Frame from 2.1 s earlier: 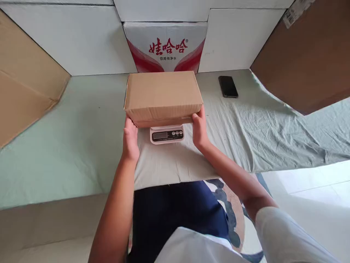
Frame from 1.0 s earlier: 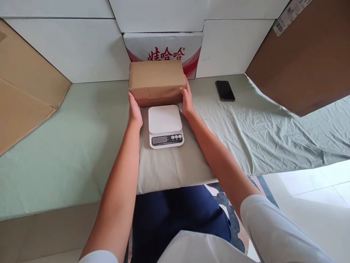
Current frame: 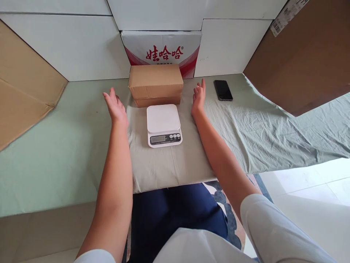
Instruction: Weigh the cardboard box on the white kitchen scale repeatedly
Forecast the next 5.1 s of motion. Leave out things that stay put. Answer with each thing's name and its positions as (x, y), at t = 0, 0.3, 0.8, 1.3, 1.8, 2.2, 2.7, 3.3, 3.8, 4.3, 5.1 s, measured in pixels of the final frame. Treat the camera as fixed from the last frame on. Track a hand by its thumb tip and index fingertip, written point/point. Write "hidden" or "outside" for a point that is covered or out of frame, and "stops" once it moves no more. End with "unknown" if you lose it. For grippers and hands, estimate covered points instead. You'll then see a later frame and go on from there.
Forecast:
small brown cardboard box: (156, 85) (156, 85) (156, 85) (157, 85) (157, 81) (158, 91) (161, 103) stops
left hand: (97, 94)/(113, 88) (107, 93)/(119, 85) (125, 90)/(133, 86) (131, 92)/(139, 90) (129, 92)/(137, 87) (123, 124)/(129, 105) (127, 134)/(134, 114) (127, 132)/(135, 112) (121, 133)/(129, 111) (89, 137)/(109, 111) (102, 133)/(117, 111)
right hand: (198, 85)/(202, 77) (191, 88)/(195, 79) (183, 88)/(180, 81) unknown

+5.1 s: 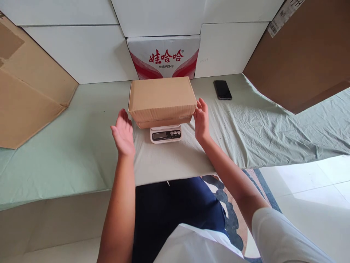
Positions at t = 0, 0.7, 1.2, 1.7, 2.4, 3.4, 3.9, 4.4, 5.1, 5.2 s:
small brown cardboard box: (162, 102) (162, 102) (162, 102) (162, 102) (156, 74) (160, 84) (160, 84) (160, 84) (153, 76) (153, 81)
left hand: (109, 128)/(123, 109) (113, 127)/(126, 108) (118, 125)/(130, 109) (129, 127)/(137, 110) (126, 82)/(134, 79) (134, 90)/(141, 87) (124, 91)/(133, 86) (131, 90)/(141, 87) (117, 93)/(131, 87) (119, 103)/(128, 97)
right hand: (198, 109)/(198, 98) (198, 109)/(198, 98) (197, 109)/(197, 99) (190, 113)/(189, 99) (178, 75)/(180, 68) (178, 84)/(180, 78) (186, 84)/(190, 80) (178, 86)/(178, 80) (177, 85)/(181, 70) (178, 95)/(182, 77)

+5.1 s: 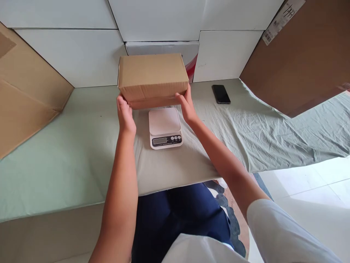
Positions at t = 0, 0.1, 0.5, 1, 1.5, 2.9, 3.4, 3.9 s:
small brown cardboard box: (153, 80) (153, 86) (161, 104) stops
left hand: (117, 99)/(130, 92) (118, 108)/(127, 102) (128, 133)/(140, 118) (128, 134)/(138, 116) (128, 133)/(137, 115) (119, 132)/(125, 113) (120, 132)/(127, 113) (118, 131)/(128, 113)
right hand: (179, 90)/(181, 75) (180, 100)/(183, 82) (184, 121)/(187, 102) (185, 121)/(187, 105) (185, 122)/(187, 105) (197, 114)/(199, 102) (195, 115)/(197, 103) (194, 115)/(196, 103)

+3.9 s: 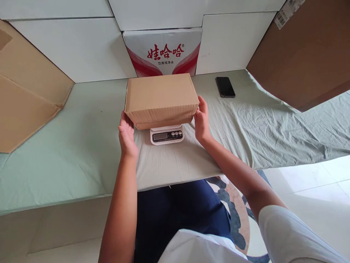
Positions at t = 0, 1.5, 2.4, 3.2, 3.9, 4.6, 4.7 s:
small brown cardboard box: (161, 101) (162, 100) (161, 81) stops
left hand: (116, 126)/(127, 108) (125, 129)/(137, 111) (128, 88)/(140, 83) (109, 94)/(122, 84) (129, 89)/(142, 86) (124, 88)/(134, 86) (125, 88)/(134, 86)
right hand: (195, 110)/(198, 97) (191, 114)/(188, 101) (180, 82)/(182, 81) (195, 83)/(193, 80) unknown

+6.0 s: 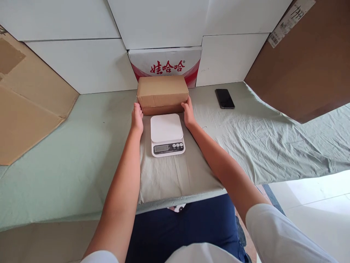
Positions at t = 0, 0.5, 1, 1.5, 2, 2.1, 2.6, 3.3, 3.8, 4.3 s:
small brown cardboard box: (162, 95) (166, 97) (168, 113) (166, 114) stops
left hand: (133, 101)/(144, 98) (131, 121)/(143, 104) (133, 140)/(144, 121) (133, 141)/(143, 121) (133, 141)/(144, 124) (133, 141)/(144, 124) (130, 141)/(138, 122) (126, 140)/(132, 119) stops
right hand: (182, 102)/(182, 93) (190, 113)/(195, 100) (191, 133)/(196, 113) (189, 133)/(194, 114) (190, 132)/(193, 114) (189, 132)/(193, 114) (197, 128)/(203, 108) (203, 121)/(207, 107) stops

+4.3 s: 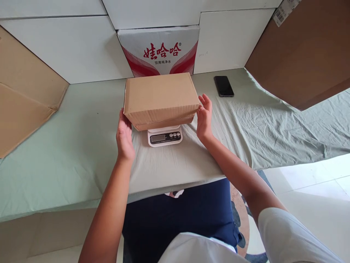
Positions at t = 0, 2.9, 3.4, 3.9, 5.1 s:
small brown cardboard box: (161, 101) (161, 101) (156, 81) (152, 76) (152, 107)
left hand: (119, 129)/(124, 108) (113, 90)/(116, 89) (130, 93)/(135, 87) unknown
right hand: (200, 107)/(202, 95) (195, 82)/(198, 78) unknown

